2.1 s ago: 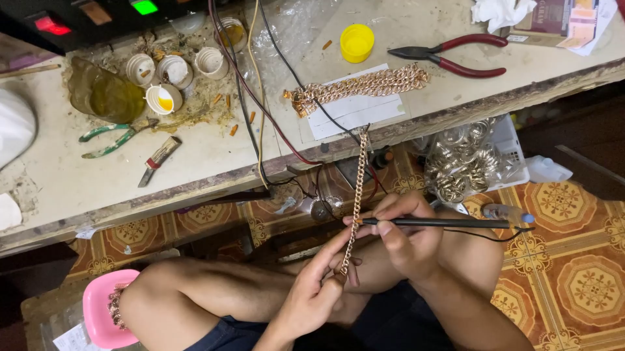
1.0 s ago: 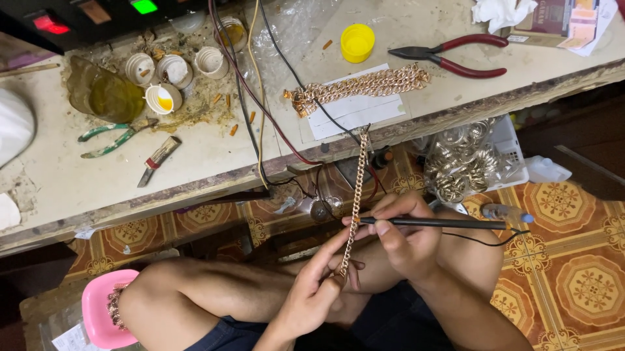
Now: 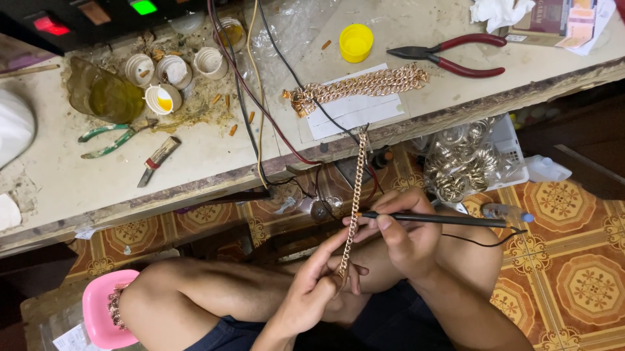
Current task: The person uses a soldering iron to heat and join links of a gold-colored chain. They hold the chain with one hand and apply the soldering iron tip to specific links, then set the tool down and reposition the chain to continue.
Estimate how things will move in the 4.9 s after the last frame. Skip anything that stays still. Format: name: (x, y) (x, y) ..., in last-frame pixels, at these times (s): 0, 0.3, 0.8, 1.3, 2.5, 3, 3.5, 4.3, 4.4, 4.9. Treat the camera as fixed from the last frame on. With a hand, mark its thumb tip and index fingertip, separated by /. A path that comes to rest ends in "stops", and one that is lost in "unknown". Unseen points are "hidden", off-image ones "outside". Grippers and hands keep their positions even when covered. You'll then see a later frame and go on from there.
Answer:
black pen-shaped soldering tool: (434, 218) (436, 219) (435, 221) (432, 219) (145, 66) (154, 75) (385, 109) (442, 211) stops
gold-colored chain: (355, 205) (356, 205) (355, 205) (355, 204) (341, 220) (341, 211) (348, 200) (356, 204) stops
left hand: (340, 275)/(351, 229) (340, 277)/(351, 230) (342, 274)/(352, 230) (338, 276)/(350, 229) (326, 258)/(338, 249) (324, 254)/(333, 247) (325, 268)/(341, 215) (338, 278)/(353, 215) stops
right hand: (381, 216)/(384, 212) (383, 217)/(385, 214) (382, 220)/(384, 216) (379, 216)/(383, 213) (118, 95)/(139, 96) (129, 104)/(145, 100) (324, 92)/(320, 78) (379, 212)/(382, 208) stops

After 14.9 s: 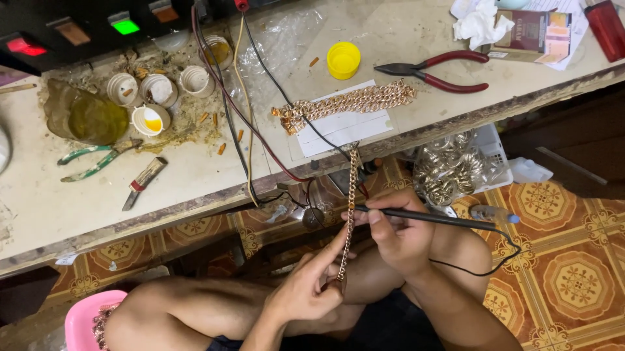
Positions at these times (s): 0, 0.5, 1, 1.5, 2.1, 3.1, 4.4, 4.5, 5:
black pen-shaped soldering tool: (426, 216) (425, 217) (427, 211) (428, 212) (429, 212) (429, 214) (190, 90) (149, 82) (140, 95)
gold-colored chain: (351, 213) (350, 214) (350, 215) (349, 215) (350, 215) (352, 212) (332, 224) (329, 224) (326, 224)
left hand: (328, 289)/(349, 226) (331, 288)/(348, 227) (340, 289)/(347, 228) (340, 291)/(346, 230) (338, 291)/(347, 231) (334, 286)/(351, 226) (313, 271)/(317, 263) (311, 267)/(312, 260) (306, 264)/(311, 262)
right hand: (372, 212)/(373, 208) (372, 211)/(374, 205) (375, 207)/(378, 202) (376, 207)/(378, 203) (377, 209)/(379, 204) (375, 206)/(377, 204) (146, 111)/(164, 114) (115, 106)/(139, 114) (119, 120)/(137, 124)

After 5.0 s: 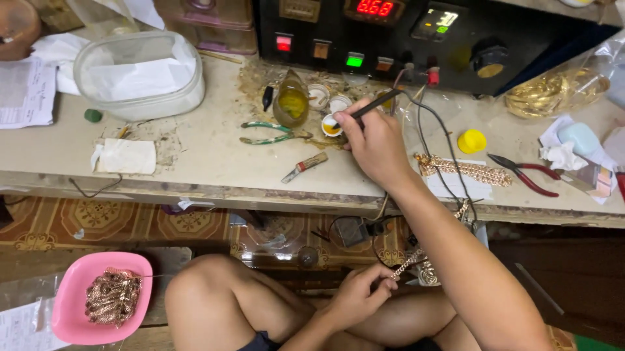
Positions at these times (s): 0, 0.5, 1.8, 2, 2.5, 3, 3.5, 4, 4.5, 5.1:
black pen-shaped soldering tool: (366, 108) (589, 217) (520, 225) (528, 228) (447, 266) (488, 316) (435, 330) (460, 269) (515, 245) (479, 319)
gold-colored chain: (418, 253) (422, 244) (427, 242) (427, 243) (428, 251) (432, 249) (438, 242) (434, 253) (428, 252) (438, 254)
crumpled white tissue: (562, 156) (562, 156) (505, 190) (516, 196) (436, 232) (464, 274) (405, 290) (437, 233) (486, 208) (564, 183)
left hand: (389, 282)/(392, 282) (382, 285)/(391, 284) (390, 290)/(395, 287) (391, 291)/(397, 289) (405, 300)/(409, 299) (403, 301)/(406, 300) (402, 305)/(408, 309) (410, 309)/(413, 303) (402, 307)/(412, 307) (426, 314)/(433, 304)
right hand: (340, 117)/(342, 124) (557, 194)/(550, 180) (516, 219)/(514, 191) (519, 209)/(527, 195) (440, 249)/(442, 234) (462, 291)/(472, 283) (410, 306)/(413, 295) (447, 247)/(445, 241) (501, 214)/(510, 246) (471, 286)/(455, 282)

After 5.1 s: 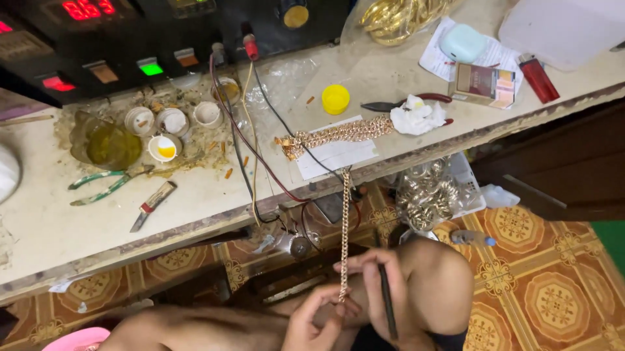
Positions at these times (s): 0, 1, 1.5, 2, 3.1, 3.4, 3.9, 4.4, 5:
black pen-shaped soldering tool: (387, 297) (433, 178) (423, 215) (419, 216) stops
gold-colored chain: (345, 234) (343, 211) (347, 204) stops
left hand: (343, 305)/(349, 291) (335, 222)/(347, 210) (344, 227)/(350, 216) (343, 224)/(349, 215) (344, 222)/(352, 212) (344, 222)/(353, 212) (344, 223)/(352, 213) (348, 227)/(351, 213) (348, 228)/(349, 214)
right hand: (370, 265)/(360, 263) (404, 169)/(410, 141) (379, 219)/(381, 213) (371, 218)/(376, 215) (369, 214)/(371, 211) (370, 216)/(372, 212) (372, 217)/(375, 214) (368, 219)/(371, 216) (368, 218)/(370, 215)

